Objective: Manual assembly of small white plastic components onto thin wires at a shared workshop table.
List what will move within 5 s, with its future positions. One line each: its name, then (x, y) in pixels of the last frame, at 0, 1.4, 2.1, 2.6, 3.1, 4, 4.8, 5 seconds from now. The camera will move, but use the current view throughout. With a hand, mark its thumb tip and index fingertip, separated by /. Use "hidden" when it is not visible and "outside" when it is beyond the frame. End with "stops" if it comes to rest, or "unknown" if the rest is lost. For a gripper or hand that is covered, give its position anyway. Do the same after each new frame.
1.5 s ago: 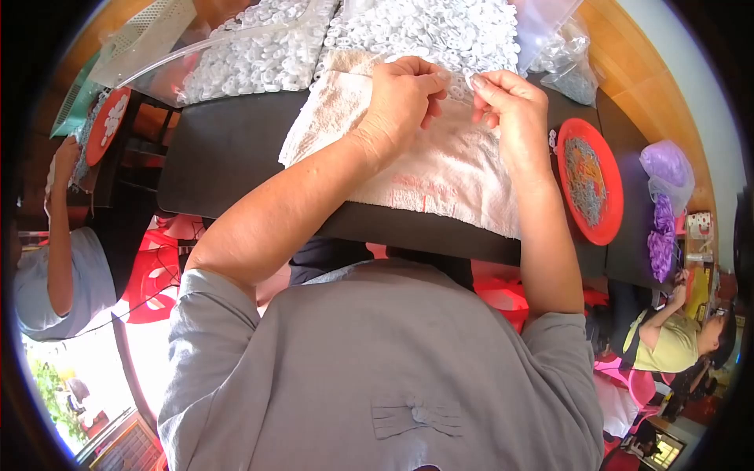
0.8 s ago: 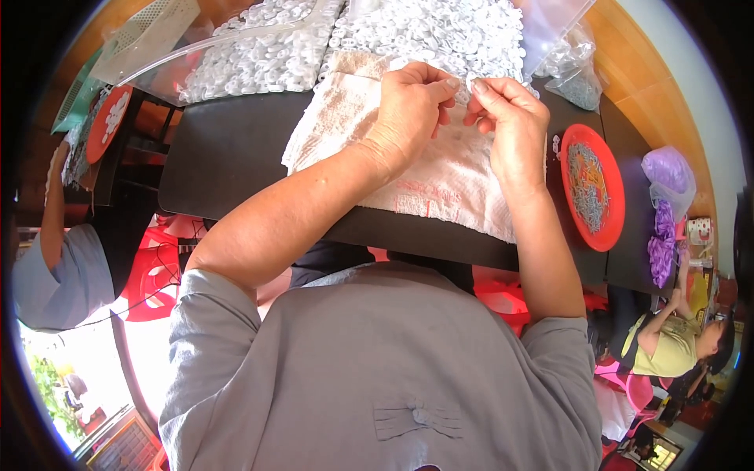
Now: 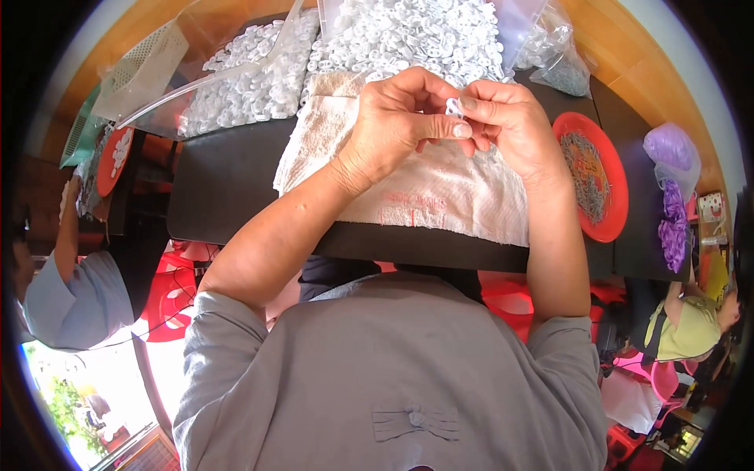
small white plastic component: (454, 107) (444, 118) (436, 115) (427, 83) hidden hidden (446, 90) (447, 91)
left hand: (466, 125)/(458, 100) (461, 142)/(440, 117) (462, 138)/(429, 117) (419, 86)/(421, 94) (404, 84)/(409, 91) (421, 91)/(424, 102) (439, 86)/(439, 98) (440, 87)/(439, 100)
right hand: (464, 96)/(460, 113) (456, 107)/(450, 123) (447, 104)/(443, 123) (431, 85)/(435, 98) (409, 88)/(420, 88) (466, 82)/(458, 83) stops

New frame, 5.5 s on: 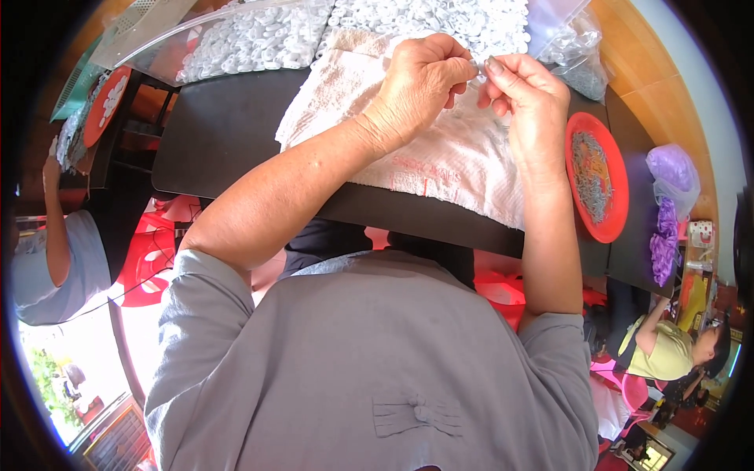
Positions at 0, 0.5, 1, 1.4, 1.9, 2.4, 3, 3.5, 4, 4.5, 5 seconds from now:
small white plastic component: (478, 69) (478, 73) hidden hidden hidden (484, 84) hidden hidden hidden hidden hidden
left hand: (476, 64)/(473, 71) (474, 75)/(466, 81) (430, 57)/(436, 57) (432, 49)/(437, 50) (437, 59)/(446, 54) (482, 101)/(478, 80) outside (471, 82)/(472, 77) (478, 130)/(477, 124) (477, 71)/(476, 71) (468, 61)/(467, 64)
right hand: (492, 64)/(484, 67) (486, 69)/(480, 76) (443, 107)/(446, 102) (439, 108)/(445, 106) (441, 109)/(450, 106) (494, 74)/(488, 90) (556, 58)/(542, 69) (548, 51)/(538, 66) (535, 50)/(527, 67) (498, 70)/(494, 63) (485, 79)/(483, 73)

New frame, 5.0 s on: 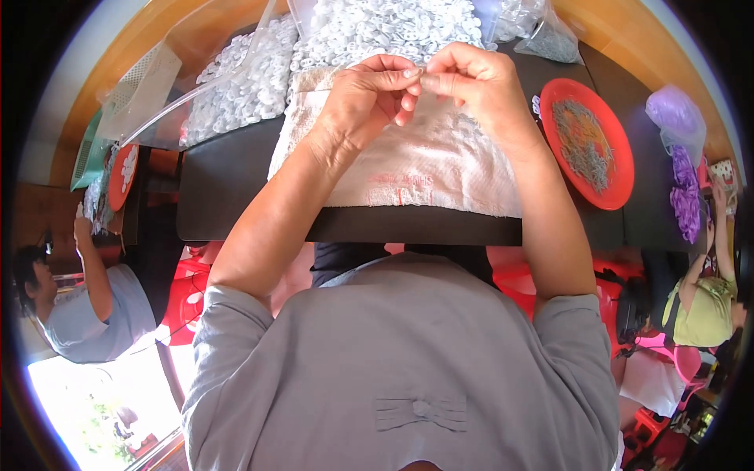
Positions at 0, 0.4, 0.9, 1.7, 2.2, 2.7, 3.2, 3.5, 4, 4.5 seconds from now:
left hand: (411, 69)/(413, 71) (466, 83)/(472, 77) (457, 85)/(457, 81) (407, 82)/(406, 85) (408, 80)/(406, 85) (408, 81)/(406, 86) (411, 85)/(411, 91) (414, 86)/(414, 92) (412, 80)/(409, 92) (406, 80)/(405, 89)
right hand: (431, 80)/(429, 75) (476, 35)/(474, 41) (488, 33)/(483, 40) (425, 78)/(424, 86) (424, 77)/(425, 86) (423, 77)/(422, 84) (422, 75)/(424, 86) (424, 76)/(424, 86) (424, 67)/(425, 82) (422, 73)/(419, 75)

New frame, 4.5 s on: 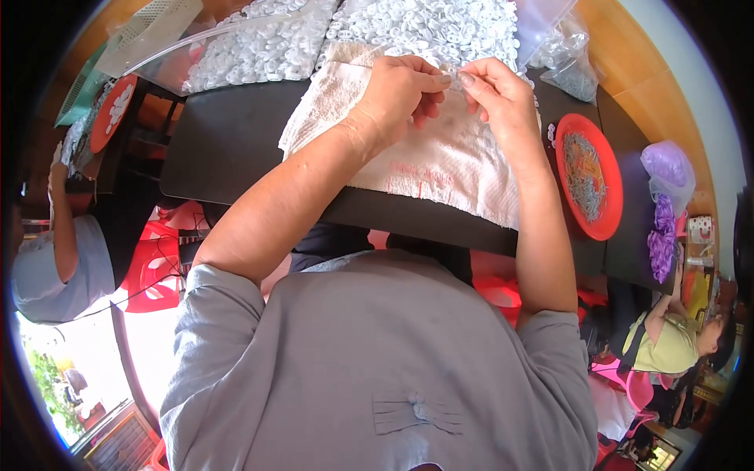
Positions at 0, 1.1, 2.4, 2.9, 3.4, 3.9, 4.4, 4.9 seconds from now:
small white plastic component: (455, 80) (440, 70) (456, 71) (454, 72) (460, 75) (466, 78) (471, 81) (470, 90)
left hand: (447, 79)/(442, 87) (431, 64)/(427, 75) (449, 74)/(444, 82) (449, 71)/(444, 84) (418, 43)/(418, 63) (426, 55)/(427, 71) (465, 96)/(466, 80) (470, 105)/(466, 84)
right hand: (465, 76)/(460, 77) (462, 81)/(467, 77) (464, 67)/(459, 75) (460, 68)/(458, 82) (440, 109)/(441, 106) (440, 112)/(437, 109) (478, 75)/(485, 99) (480, 75)/(481, 103)

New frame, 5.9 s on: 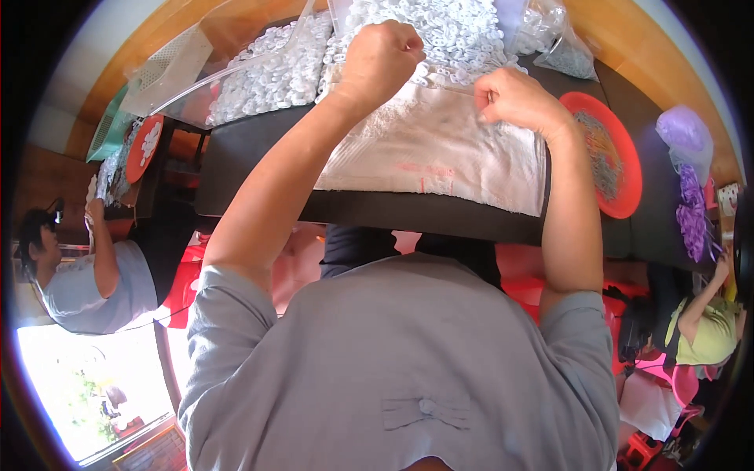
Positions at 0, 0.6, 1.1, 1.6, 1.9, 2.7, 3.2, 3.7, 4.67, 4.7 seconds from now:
thin metal wire: hidden hidden hidden hidden (456, 95) (452, 90) (458, 85) (456, 85) (442, 66) (448, 67)
left hand: (420, 53)/(417, 46) (434, 99)/(431, 92) (447, 105)/(447, 101) (444, 110)/(442, 109) (446, 90)/(448, 94) (441, 86)/(440, 87) (448, 108)/(445, 107) (449, 119)/(443, 117) (426, 67)/(426, 76) (422, 64)/(423, 74)
right hand: (487, 112)/(487, 103) (491, 108)/(489, 102) (488, 109)/(474, 99) (482, 103)/(477, 98) (468, 101)/(468, 95) (464, 96)/(470, 94) (471, 84)/(476, 81) (472, 82)/(476, 80) (455, 72)/(453, 68) (458, 70)/(455, 66)

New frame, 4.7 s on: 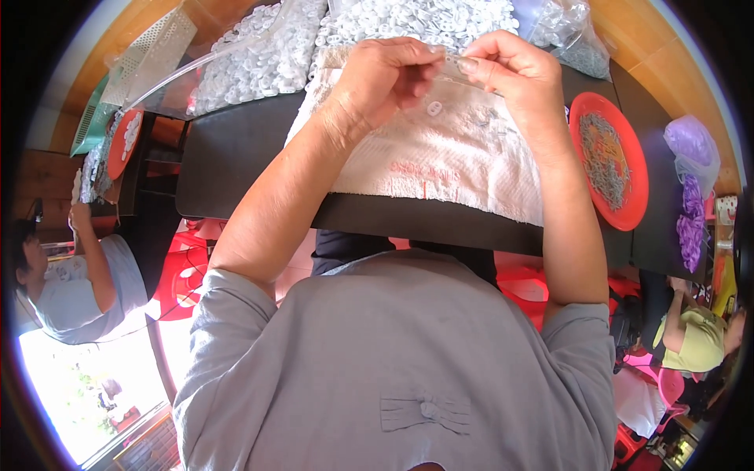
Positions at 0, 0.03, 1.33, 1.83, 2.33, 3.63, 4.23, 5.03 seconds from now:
left hand: (435, 56)/(435, 66) (430, 52)/(431, 63) (445, 63)/(445, 67) (439, 63)/(439, 66) (443, 66)/(441, 68) stops

